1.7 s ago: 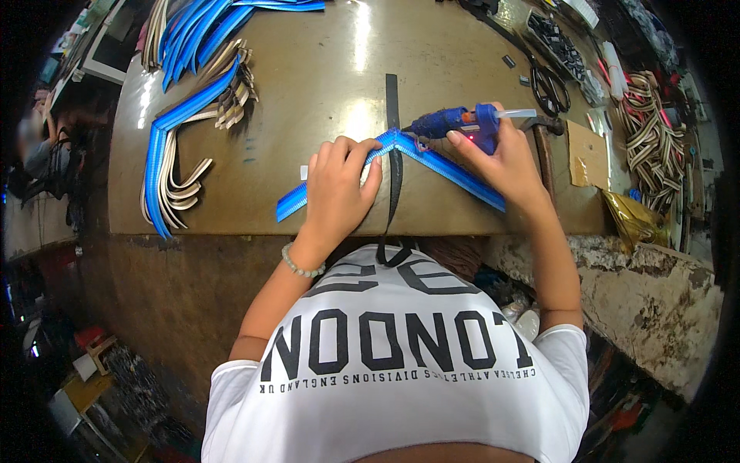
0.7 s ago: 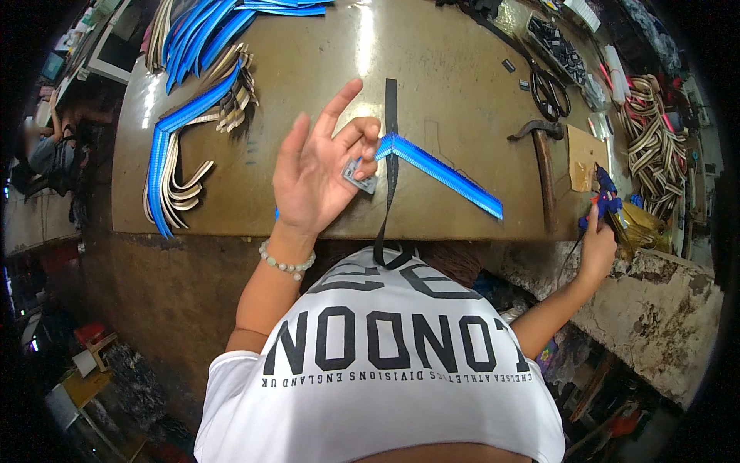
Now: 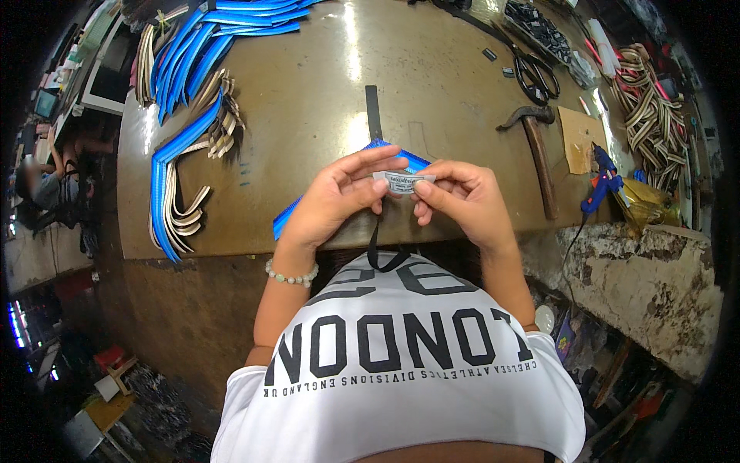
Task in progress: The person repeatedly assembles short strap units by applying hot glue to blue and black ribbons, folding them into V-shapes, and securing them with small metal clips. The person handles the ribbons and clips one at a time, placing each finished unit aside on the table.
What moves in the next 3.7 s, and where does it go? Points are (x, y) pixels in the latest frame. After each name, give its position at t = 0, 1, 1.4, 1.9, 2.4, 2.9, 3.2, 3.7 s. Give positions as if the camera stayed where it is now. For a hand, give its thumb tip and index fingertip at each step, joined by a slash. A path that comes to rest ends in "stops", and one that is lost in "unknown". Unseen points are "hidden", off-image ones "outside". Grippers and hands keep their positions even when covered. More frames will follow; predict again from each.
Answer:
black ribbon strip: (375, 130) (375, 130) (375, 130) (375, 130) (375, 130) (375, 130) (386, 171) (390, 121)
small white printed label: (401, 183) (403, 182) (401, 187) (384, 159) (378, 153) (378, 150) (379, 150) (390, 155)
left hand: (385, 182)/(390, 158) (388, 194)/(385, 176) (390, 193)/(385, 189) (374, 162)/(367, 161) (367, 147)/(355, 144) (371, 167)/(366, 157) (368, 157)/(358, 153) (380, 160)/(374, 148)
right hand: (421, 187)/(412, 180) (414, 186)/(404, 187) (408, 192)/(403, 185) (388, 159)/(395, 166) (383, 153)/(398, 161) (383, 154)/(397, 160) (386, 159)/(399, 160) (378, 112)/(372, 108)

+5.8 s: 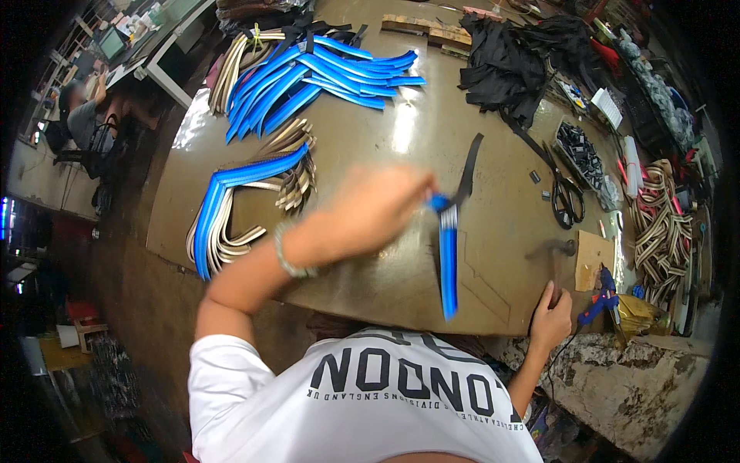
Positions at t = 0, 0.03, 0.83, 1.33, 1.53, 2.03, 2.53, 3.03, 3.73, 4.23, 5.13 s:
blue hot glue gun: (604, 295) (604, 295) (604, 295) (604, 295) (604, 295) (604, 295) (604, 295) (576, 252) (475, 243) (608, 244) (602, 304)
blue V-shaped strap: (442, 208) (441, 178) hidden hidden hidden hidden hidden hidden hidden hidden hidden
small white printed label: (449, 218) (447, 189) hidden hidden hidden hidden hidden hidden hidden hidden hidden
black ribbon strip: hidden hidden (479, 98) (457, 175) (452, 199) (430, 204) (426, 227) (424, 237) (425, 234) stops
blue V-shaped strap: (220, 179) (220, 179) (220, 179) (220, 179) (220, 179) (220, 179) (220, 179) (220, 179) (220, 179) (220, 179) (458, 205)
left hand: (419, 207)/(417, 198) (411, 168)/(411, 160) (477, 107)/(470, 96) (425, 201)/(423, 200) (410, 258)/(403, 256) (410, 303)/(399, 295) (406, 293)/(414, 266) (399, 302)/(411, 276) (402, 305)/(413, 278) (373, 274)/(365, 246) (412, 217)/(415, 189)
right hand: (552, 284)/(561, 291) (552, 284)/(561, 292) (546, 285)/(555, 294) (497, 264)/(504, 252) (444, 203)/(428, 206) (440, 119)/(449, 115) (576, 273)/(578, 282) (562, 263)/(570, 259) (467, 252)/(479, 238) (593, 249)/(601, 248) (485, 272)/(499, 222)

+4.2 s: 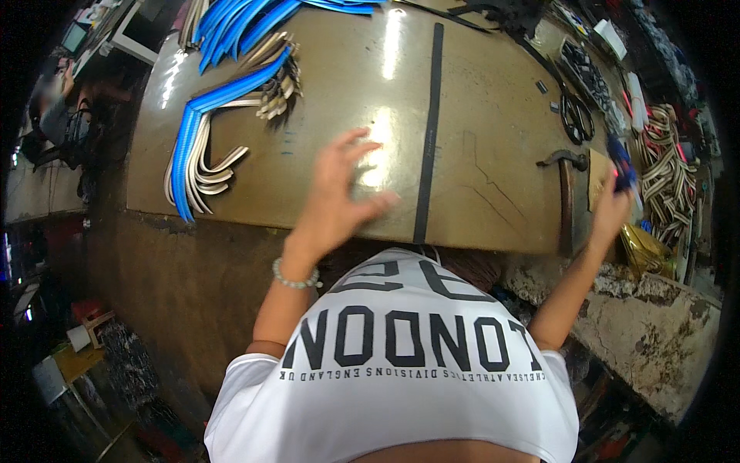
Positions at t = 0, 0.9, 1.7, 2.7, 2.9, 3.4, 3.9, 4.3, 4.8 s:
blue hot glue gun: (622, 166) (626, 223) (626, 223) (519, 146) (493, 130) (488, 175) (621, 224) stops
blue V-shaped strap: (194, 106) (488, 65) (422, 144) (426, 144) (427, 146) (428, 144) (425, 148) (427, 149) (429, 165)
small black clip: (541, 87) (541, 87) (541, 87) (541, 87) (541, 87) (541, 87) (541, 87) (538, 81) (444, 175)
left hand: (375, 181)/(363, 150) (434, 54)/(434, 23) (407, 147)/(397, 140) (411, 151)/(416, 141) (413, 151)/(415, 141) (413, 150)/(416, 140) (411, 153)/(415, 142) (413, 153)/(416, 143) (413, 172)/(418, 161)
right hand: (607, 169)/(613, 170) (528, 140)/(536, 80) (435, 149)/(439, 140) (513, 158)/(528, 143) (476, 139)/(496, 127) (470, 186)/(490, 168) (600, 225)/(600, 249) (536, 82)/(539, 79) (444, 180)/(446, 172)

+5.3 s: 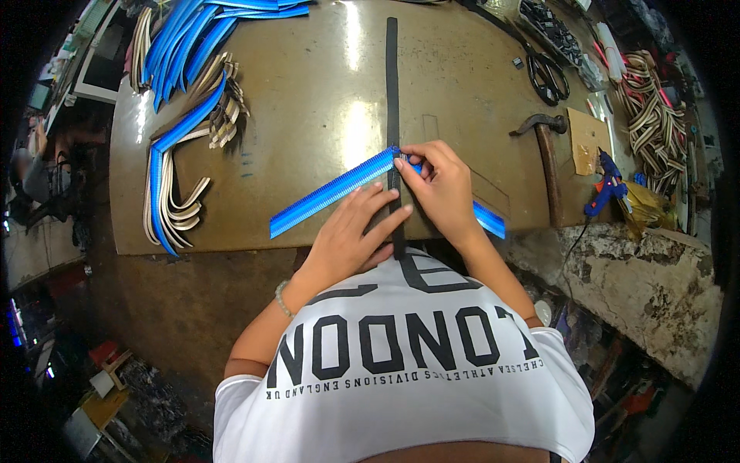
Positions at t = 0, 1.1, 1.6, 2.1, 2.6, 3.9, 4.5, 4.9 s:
claw hammer with wooden handle: (547, 160) (547, 160) (547, 160) (547, 148) (441, 157) (545, 149) stops
black ribbon strip: (393, 130) (394, 125) (394, 120) (396, 119) (396, 122) (396, 121) (396, 166) (398, 185)
left hand: (385, 245)/(406, 210) (391, 167)/(378, 154) (391, 163)/(393, 143) (390, 169)/(391, 150) (342, 168)/(343, 155) (381, 152)/(374, 148) (379, 162)/(377, 145) (381, 163)/(388, 149)
right hand: (401, 162)/(405, 148) (399, 135)/(392, 122) (423, 171)/(407, 148) (511, 152)/(523, 137) (426, 188)/(442, 186) (397, 146)/(396, 150) (401, 162)/(385, 127) (409, 194)/(396, 183)

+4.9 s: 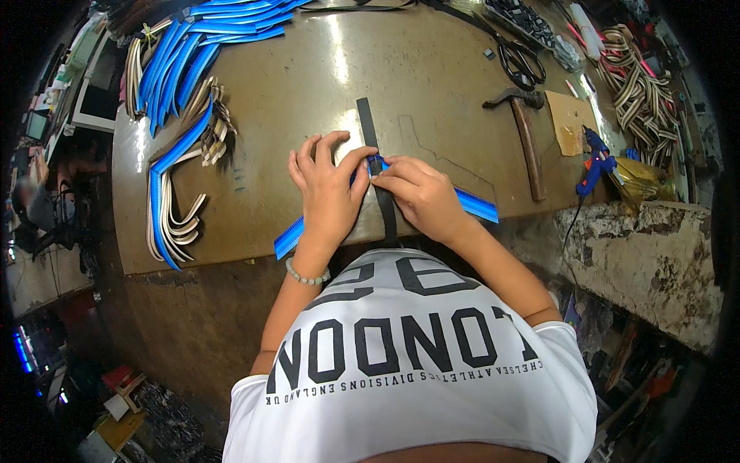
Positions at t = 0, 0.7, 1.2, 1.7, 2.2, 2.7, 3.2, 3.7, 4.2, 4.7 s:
blue hot glue gun: (598, 161) (602, 159) (441, 135) (430, 136) (567, 129) (601, 164) stops
bunch of white printed labels: hidden hidden hidden hidden hidden hidden hidden (562, 49) (570, 36) (529, 23)
left hand: (363, 167)/(369, 153) (354, 182)/(359, 169) (361, 177)/(365, 163) (360, 177)/(367, 163) (359, 181)/(364, 164) (359, 179)/(364, 163) (354, 187)/(364, 166) stops
right hand: (393, 193)/(379, 184) (598, 160)/(609, 170) (435, 151)/(449, 130) (421, 150)/(440, 133) (559, 138)/(559, 147) (509, 67)/(510, 58) (518, 38)/(518, 35) (556, 47)/(569, 48) (569, 42)/(573, 40) (533, 35)/(533, 29)

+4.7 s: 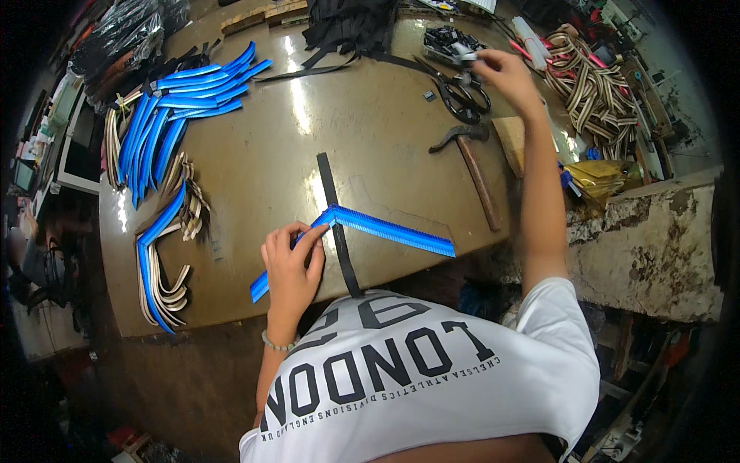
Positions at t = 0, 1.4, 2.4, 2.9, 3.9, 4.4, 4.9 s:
bunch of white printed labels: (465, 56) (415, 114) stops
small white printed label: hidden (427, 82) (325, 232) (323, 226) (341, 239) (333, 219) (335, 216)
left hand: (317, 246)/(322, 228) (312, 242)/(315, 228) (296, 217)/(292, 226) (307, 241)/(320, 217) (333, 244)/(330, 234) (326, 224)/(319, 225) (327, 224)/(321, 220)
right hand: (473, 66)/(472, 58) (428, 81)/(426, 81) (340, 249)/(335, 239) (336, 243)/(318, 233) (347, 235)/(343, 230) (338, 215)/(344, 210) (354, 220)/(368, 209)

